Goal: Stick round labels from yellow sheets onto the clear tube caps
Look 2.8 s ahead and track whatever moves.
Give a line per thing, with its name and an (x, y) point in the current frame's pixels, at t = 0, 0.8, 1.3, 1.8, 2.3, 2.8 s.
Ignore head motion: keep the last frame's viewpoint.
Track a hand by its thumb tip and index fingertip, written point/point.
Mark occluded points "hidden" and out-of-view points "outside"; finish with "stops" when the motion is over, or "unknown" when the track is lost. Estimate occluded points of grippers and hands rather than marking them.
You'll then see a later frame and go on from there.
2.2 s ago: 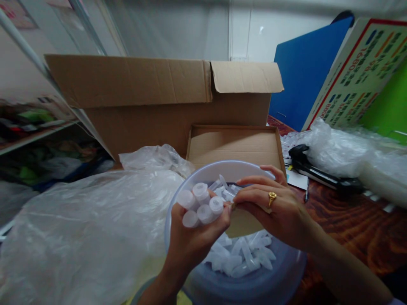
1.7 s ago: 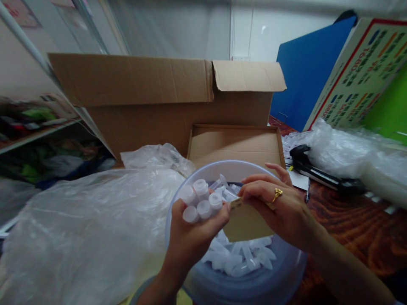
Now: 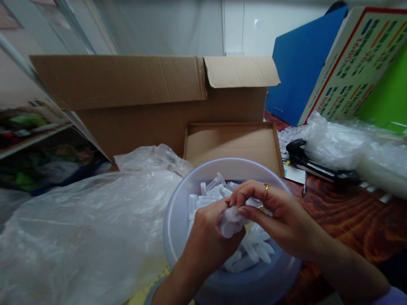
yellow label sheet: (249, 222) (249, 212) (242, 221) (235, 205) (231, 182) (226, 181)
bunch of clear capped tubes: (231, 220) (220, 212) (193, 203) (214, 203) (222, 210) (225, 214)
left hand: (237, 222)/(237, 225) (231, 213)/(226, 217) (222, 205)/(213, 206) (224, 206)/(219, 207) stops
right hand: (238, 210)/(238, 212) (233, 235)/(233, 189) (240, 193)/(240, 199) (236, 207)/(239, 209) (220, 222)/(224, 222) (221, 226)/(229, 210)

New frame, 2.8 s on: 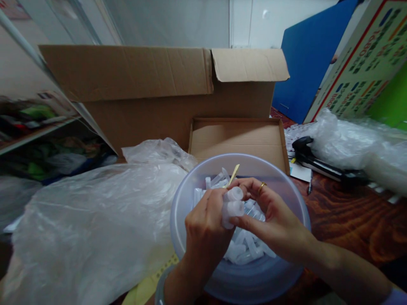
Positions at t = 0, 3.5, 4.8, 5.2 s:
yellow label sheet: (234, 175) (195, 170) (218, 171) (219, 171)
large clear plastic bag of tubes: (100, 225) (133, 223) (110, 225) (110, 225)
left hand: (231, 198)/(230, 201) (166, 196)/(152, 184) (211, 171)/(213, 172) (211, 173)/(214, 175)
right hand: (229, 218)/(237, 203) (207, 165)/(208, 168) (243, 205)/(254, 207) (237, 204)/(242, 200)

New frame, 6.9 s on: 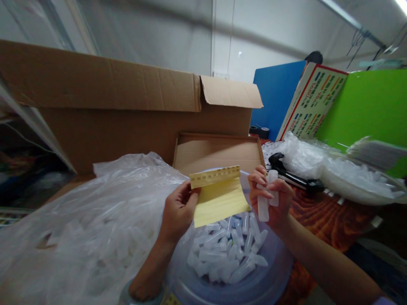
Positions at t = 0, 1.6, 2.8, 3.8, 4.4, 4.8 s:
yellow label sheet: (219, 197) (238, 205) (224, 195) (234, 194) (225, 196) (226, 193)
bunch of clear capped tubes: (267, 193) (214, 207) (198, 189) (205, 198) (197, 192) (195, 193)
left hand: (202, 189)/(202, 186) (222, 212)/(221, 216) (211, 196)/(211, 198) (223, 209)/(220, 202) (210, 201)/(207, 202) (212, 200)/(209, 198)

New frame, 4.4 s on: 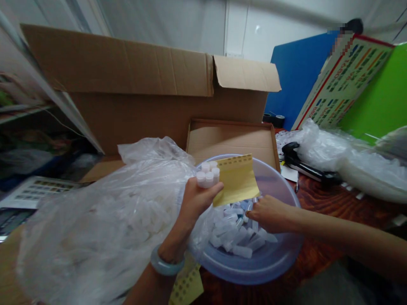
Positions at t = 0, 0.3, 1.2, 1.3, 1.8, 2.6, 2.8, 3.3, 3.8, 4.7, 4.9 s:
yellow label sheet: (235, 180) (236, 178) (232, 178) (233, 180) (242, 189) (240, 190) (244, 183) (231, 173) (233, 176) stops
bunch of clear capped tubes: (208, 175) (207, 175) (210, 176) (212, 175) (226, 184) (225, 187) (218, 179) (208, 173) (214, 176) stops
left hand: (221, 183)/(217, 184) (222, 183)/(220, 180) (224, 184)/(221, 186) (223, 184)/(218, 187) (227, 192)/(227, 193) (228, 191)/(227, 191) (225, 187)/(223, 191) (225, 178)/(223, 176) (236, 185)/(232, 180) stops
right hand: (259, 219)/(252, 218) (250, 228)/(246, 225) (233, 181)/(228, 171) (247, 179)/(243, 167) (256, 170)/(251, 147) (234, 168)/(232, 143) (278, 135)/(278, 110) (270, 173)/(256, 160) (260, 173)/(245, 163) stops

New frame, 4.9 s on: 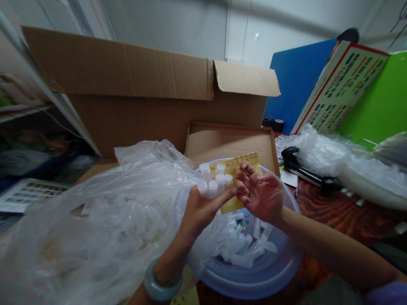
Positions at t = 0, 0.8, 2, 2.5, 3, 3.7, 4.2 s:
yellow label sheet: (233, 181) (235, 181) (240, 183) (241, 184) stops
bunch of clear capped tubes: (214, 181) (214, 182) (215, 182) (215, 181) (220, 189) (220, 190) (222, 192)
left hand: (237, 191)/(234, 185) (239, 192)/(231, 192) (239, 193)/(226, 198) (236, 193)/(228, 195) (227, 194)/(222, 199) (229, 194)/(225, 199) (229, 195)/(226, 197)
right hand: (259, 179)/(245, 167) (248, 190)/(248, 174) (249, 188)/(249, 185) (258, 182)/(263, 175) (251, 188)/(252, 165) (248, 187)/(251, 164) (244, 186)/(244, 167)

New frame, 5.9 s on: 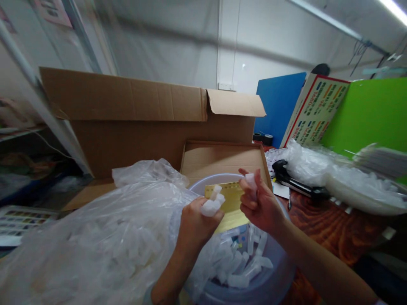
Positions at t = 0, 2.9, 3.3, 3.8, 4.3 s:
yellow label sheet: (230, 204) (235, 221) (230, 200) (225, 200) (230, 205)
bunch of clear capped tubes: (212, 202) hidden (204, 210) (195, 206) (199, 211)
single clear capped tube: (250, 180) (164, 206) (219, 196) hidden hidden
left hand: (215, 212)/(212, 216) (227, 211)/(220, 209) (221, 213)/(221, 214) (216, 206)/(214, 202) (218, 209)/(214, 206)
right hand: (258, 170)/(244, 175) (158, 213)/(178, 211) (214, 201)/(225, 218) (221, 203)/(227, 214) (235, 184)/(234, 185)

